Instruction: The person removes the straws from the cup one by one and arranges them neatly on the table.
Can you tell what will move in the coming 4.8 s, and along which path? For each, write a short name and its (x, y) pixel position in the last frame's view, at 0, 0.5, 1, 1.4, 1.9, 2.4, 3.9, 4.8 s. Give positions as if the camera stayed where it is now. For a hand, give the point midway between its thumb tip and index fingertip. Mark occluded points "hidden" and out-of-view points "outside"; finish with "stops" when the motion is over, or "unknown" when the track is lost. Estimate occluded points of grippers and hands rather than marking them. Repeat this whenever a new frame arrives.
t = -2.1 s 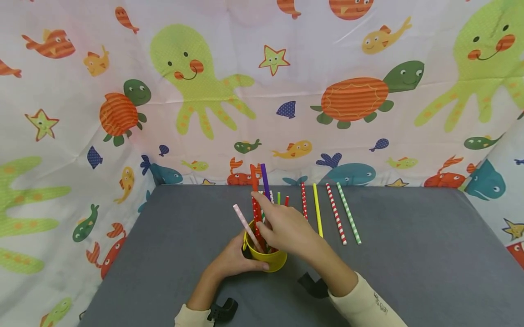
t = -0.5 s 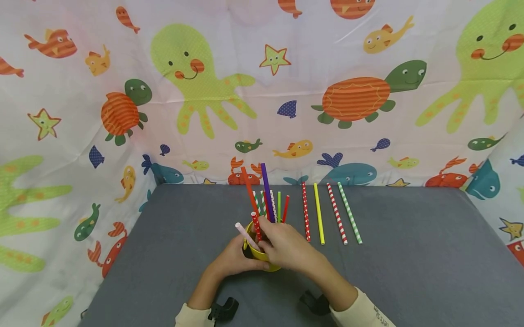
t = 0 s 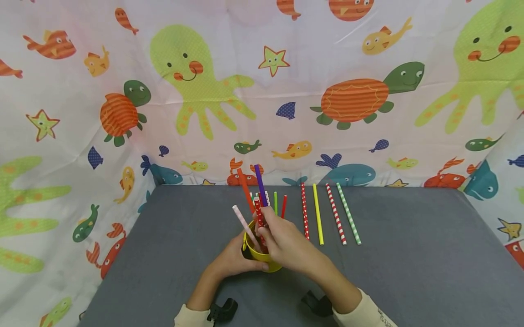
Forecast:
red straw with white stars: (260, 220) (268, 215) (281, 196) (307, 178) (344, 179) (358, 180) (361, 202) (360, 208)
right hand: (259, 226) (263, 218) (284, 208) (311, 197) (347, 191) (361, 192) (363, 211) (362, 215)

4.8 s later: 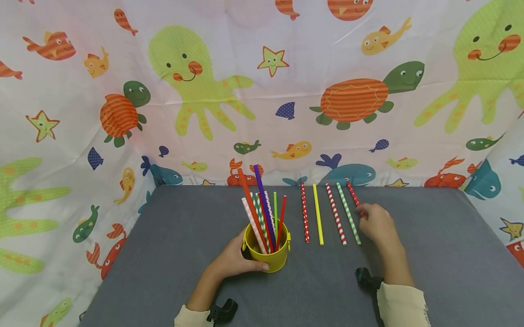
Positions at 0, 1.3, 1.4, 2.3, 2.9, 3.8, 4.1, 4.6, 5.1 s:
pale pink straw: (254, 226) (254, 226) (254, 226) (249, 214) (259, 229) (265, 228) (282, 219) (329, 189) (355, 185)
right hand: (362, 215) (296, 201) (285, 202) (248, 211) (256, 230) (263, 231) (275, 222) (329, 199) (354, 197)

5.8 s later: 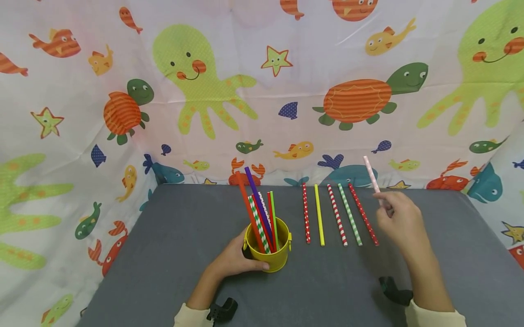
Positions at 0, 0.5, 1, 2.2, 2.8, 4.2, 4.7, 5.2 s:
pale pink straw: (378, 192) (377, 200) (377, 210) (377, 215) stops
long purple straw: (260, 207) (260, 207) (260, 207) (260, 207) (257, 198) (270, 216) stops
right hand: (379, 202) (378, 210) (378, 220) (335, 198) (249, 181) (266, 211) (269, 227) (270, 228)

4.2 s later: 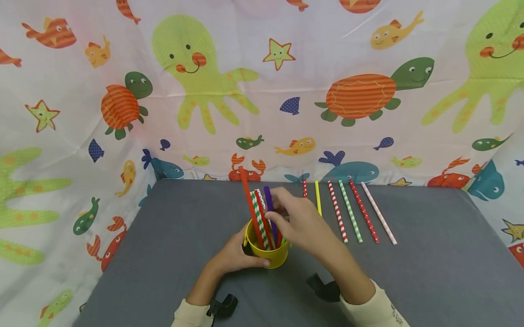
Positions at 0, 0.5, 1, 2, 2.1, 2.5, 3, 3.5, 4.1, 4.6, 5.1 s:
long purple straw: (271, 213) (271, 216) (271, 215) (313, 194) (323, 190) (358, 183) (388, 186) (404, 193) (412, 208) (405, 214) (398, 217)
right hand: (267, 208) (270, 223) (271, 224) (297, 196) (307, 191) (344, 182) (385, 187) (405, 198) (410, 214) (405, 222) (399, 225)

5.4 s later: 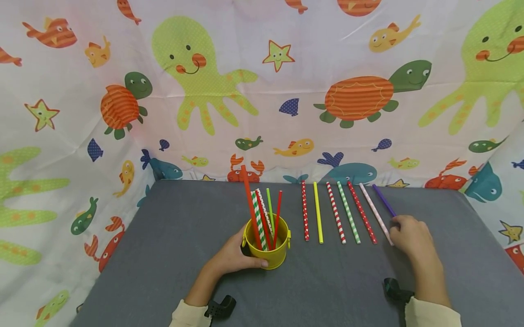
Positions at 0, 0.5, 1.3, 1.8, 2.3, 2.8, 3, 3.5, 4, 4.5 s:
long purple straw: (395, 217) (393, 215) (388, 208) (399, 226) stops
long orange straw: (251, 207) (251, 207) (251, 207) (251, 207) (251, 207) (252, 207) (254, 209) (259, 216) stops
right hand: (395, 225) (392, 223) (384, 217) (331, 188) (263, 178) (247, 178) (249, 180) (253, 191) (258, 204) (260, 234)

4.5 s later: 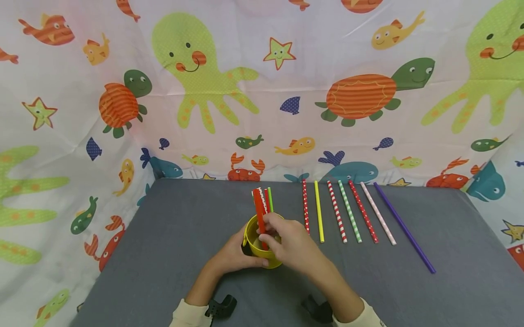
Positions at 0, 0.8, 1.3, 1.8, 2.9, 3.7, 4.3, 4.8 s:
long orange straw: (261, 218) (267, 210) (310, 179) (370, 170) (425, 207) (421, 224) (417, 228) (414, 227)
right hand: (261, 234) (264, 224) (309, 195) (376, 188) (428, 217) (425, 227) stops

